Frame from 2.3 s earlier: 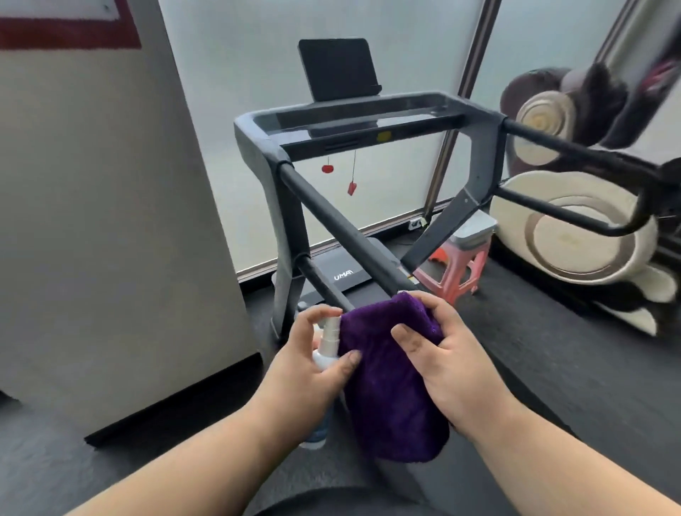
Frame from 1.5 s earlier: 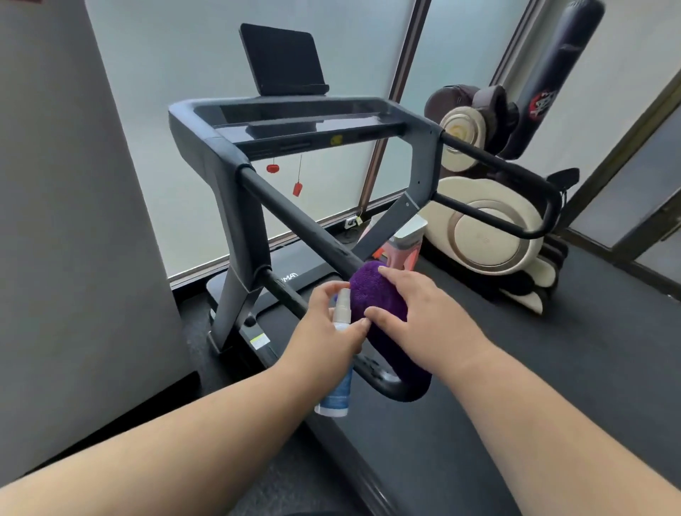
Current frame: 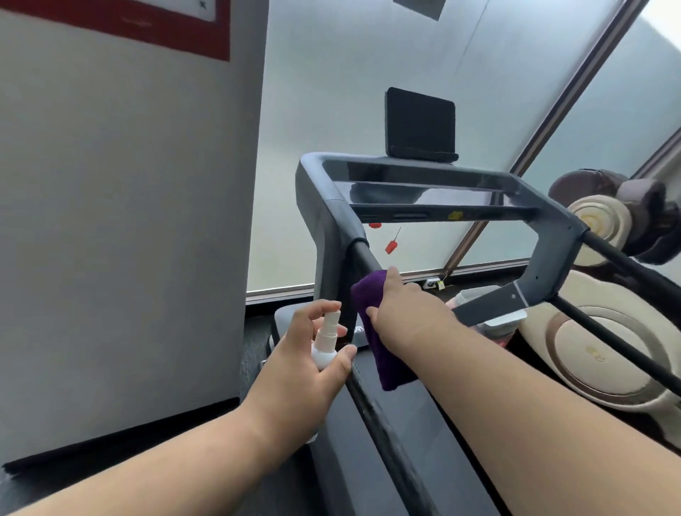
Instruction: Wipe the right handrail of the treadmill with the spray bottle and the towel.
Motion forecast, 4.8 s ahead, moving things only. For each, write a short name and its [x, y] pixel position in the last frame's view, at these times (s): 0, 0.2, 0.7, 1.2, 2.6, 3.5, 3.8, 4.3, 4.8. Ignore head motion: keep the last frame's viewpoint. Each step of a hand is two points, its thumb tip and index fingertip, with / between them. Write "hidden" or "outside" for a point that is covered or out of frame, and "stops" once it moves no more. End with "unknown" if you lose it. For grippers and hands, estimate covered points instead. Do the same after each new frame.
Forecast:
small white and blue spray bottle: [318, 375] [290, 343] [276, 316] [279, 305] [285, 322] [392, 509] outside outside outside
purple towel: [381, 325] [358, 288] [358, 285] [365, 298] [364, 294] [442, 413] [490, 497] outside outside
left hand: [353, 349]/[342, 308] [325, 322]/[314, 282] [312, 302]/[303, 262] [313, 295]/[309, 256] [320, 312]/[316, 271] [437, 494]/[442, 437] outside outside outside
right hand: [372, 303]/[395, 265] [340, 267]/[372, 239] [343, 271]/[374, 233] [357, 288]/[385, 244] [338, 257]/[367, 258] [411, 364]/[431, 368] [452, 439]/[474, 424] outside/[542, 496] outside

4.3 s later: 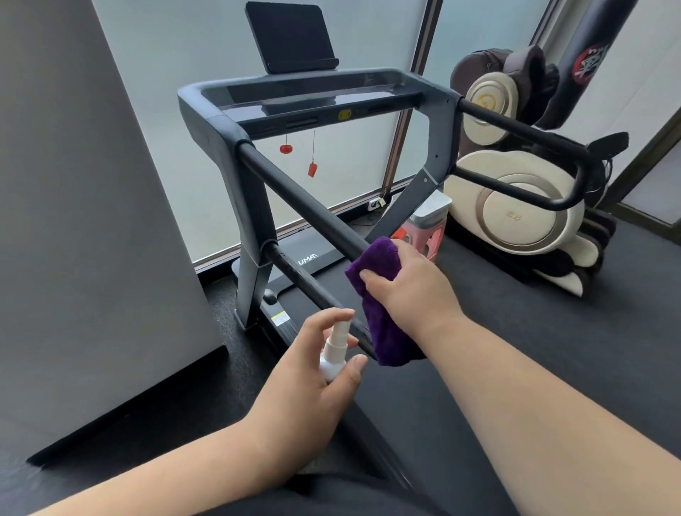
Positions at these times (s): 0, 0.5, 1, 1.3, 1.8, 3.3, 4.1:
small white and blue spray bottle: [328, 381] [319, 424] [318, 438] [322, 436] [324, 428] [186, 223] [225, 250]
purple towel: [383, 303] [397, 344] [396, 300] [379, 292] [397, 341] [264, 174] [285, 205]
left hand: [363, 360]/[357, 319] [354, 398]/[347, 353] [355, 411]/[347, 367] [358, 412]/[352, 368] [357, 409]/[354, 363] [214, 217]/[206, 186] [253, 252]/[253, 215]
right hand: [365, 270]/[379, 247] [378, 336]/[412, 295] [393, 273]/[419, 241] [360, 271]/[387, 233] [372, 344]/[424, 300] [239, 171]/[271, 153] [269, 187]/[290, 174]

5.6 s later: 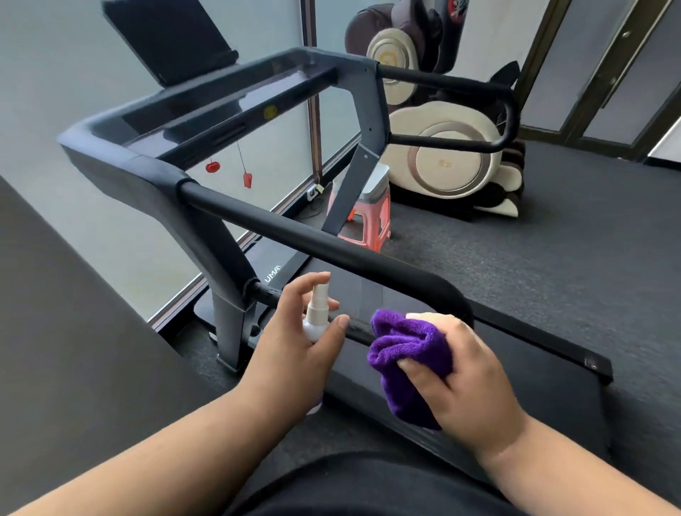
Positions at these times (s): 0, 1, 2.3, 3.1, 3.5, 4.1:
small white and blue spray bottle: [314, 346] [201, 229] [382, 287] [343, 312] [322, 310] [323, 312]
purple towel: [409, 364] [221, 326] [377, 375] [399, 283] [379, 281] [392, 283]
left hand: [346, 321]/[334, 281] [225, 209]/[218, 188] [420, 278]/[421, 249] [381, 290]/[356, 240] [361, 295]/[336, 241] [363, 298]/[340, 246]
right hand: [403, 348]/[405, 314] [199, 326]/[218, 300] [360, 376]/[368, 343] [379, 288]/[392, 242] [357, 282]/[378, 240] [367, 289]/[391, 256]

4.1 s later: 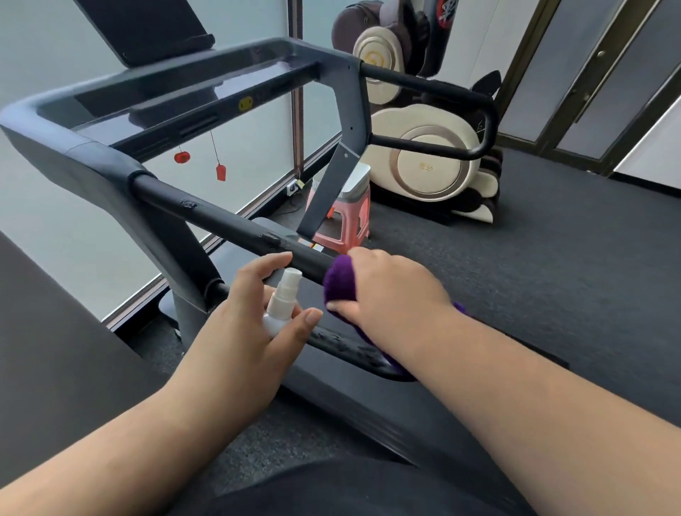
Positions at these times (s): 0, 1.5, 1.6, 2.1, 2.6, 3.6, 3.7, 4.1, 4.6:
small white and blue spray bottle: [271, 330] [400, 440] [404, 443] [434, 478] [417, 464] [114, 305] [91, 299] [78, 290] [51, 280]
purple towel: [353, 295] [397, 293] [370, 293] [408, 334] [409, 323] [216, 228] [197, 216] [181, 221] [162, 199]
left hand: [316, 315]/[294, 258] [447, 423]/[408, 355] [453, 424]/[410, 355] [475, 453]/[442, 388] [463, 439]/[426, 375] [158, 296]/[153, 253] [135, 291]/[131, 248] [121, 281]/[117, 237] [93, 272]/[87, 231]
right hand: [326, 300]/[354, 266] [392, 264]/[393, 227] [348, 274]/[358, 232] [391, 345]/[415, 286] [407, 315]/[414, 270] [181, 231]/[214, 200] [161, 220]/[194, 192] [162, 221]/[189, 191] [130, 204]/[159, 175]

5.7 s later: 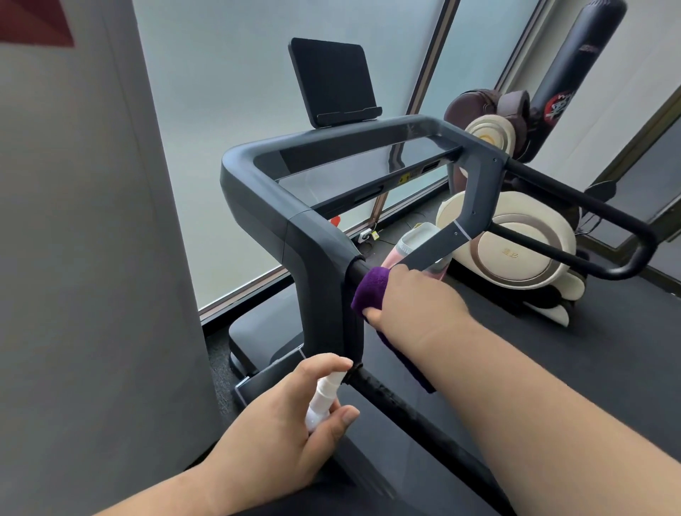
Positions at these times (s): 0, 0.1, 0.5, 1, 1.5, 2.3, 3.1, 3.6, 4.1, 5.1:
small white and blue spray bottle: [313, 421] [317, 420] [357, 438] [332, 430] [454, 498] outside outside outside outside outside
purple towel: [381, 311] [379, 292] [411, 338] [381, 293] [424, 343] [608, 493] outside outside outside outside
left hand: [361, 418]/[358, 366] [362, 421]/[360, 368] [403, 449]/[402, 387] [375, 435]/[378, 379] outside/[504, 451] outside outside outside outside outside
right hand: [366, 306]/[399, 282] [365, 292]/[387, 264] [390, 327]/[409, 298] [364, 301]/[382, 267] [416, 342]/[434, 312] [601, 492]/[609, 446] outside outside outside outside

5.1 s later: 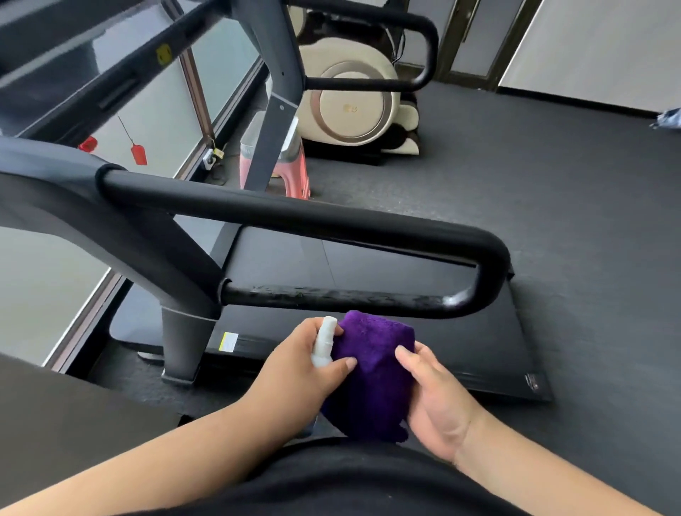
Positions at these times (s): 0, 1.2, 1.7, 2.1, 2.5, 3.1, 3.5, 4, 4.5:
small white and blue spray bottle: [317, 372] [396, 316] [391, 322] [387, 326] [365, 331] [340, 349] [296, 369] [265, 372] [199, 388]
purple towel: [369, 375] [442, 292] [426, 297] [414, 301] [403, 304] [373, 306] [355, 303] [348, 304] [261, 300]
left hand: [354, 360]/[344, 335] [413, 283]/[417, 294] unknown
right hand: [384, 351]/[382, 340] [435, 332]/[415, 277] [400, 295]/[383, 261] unknown

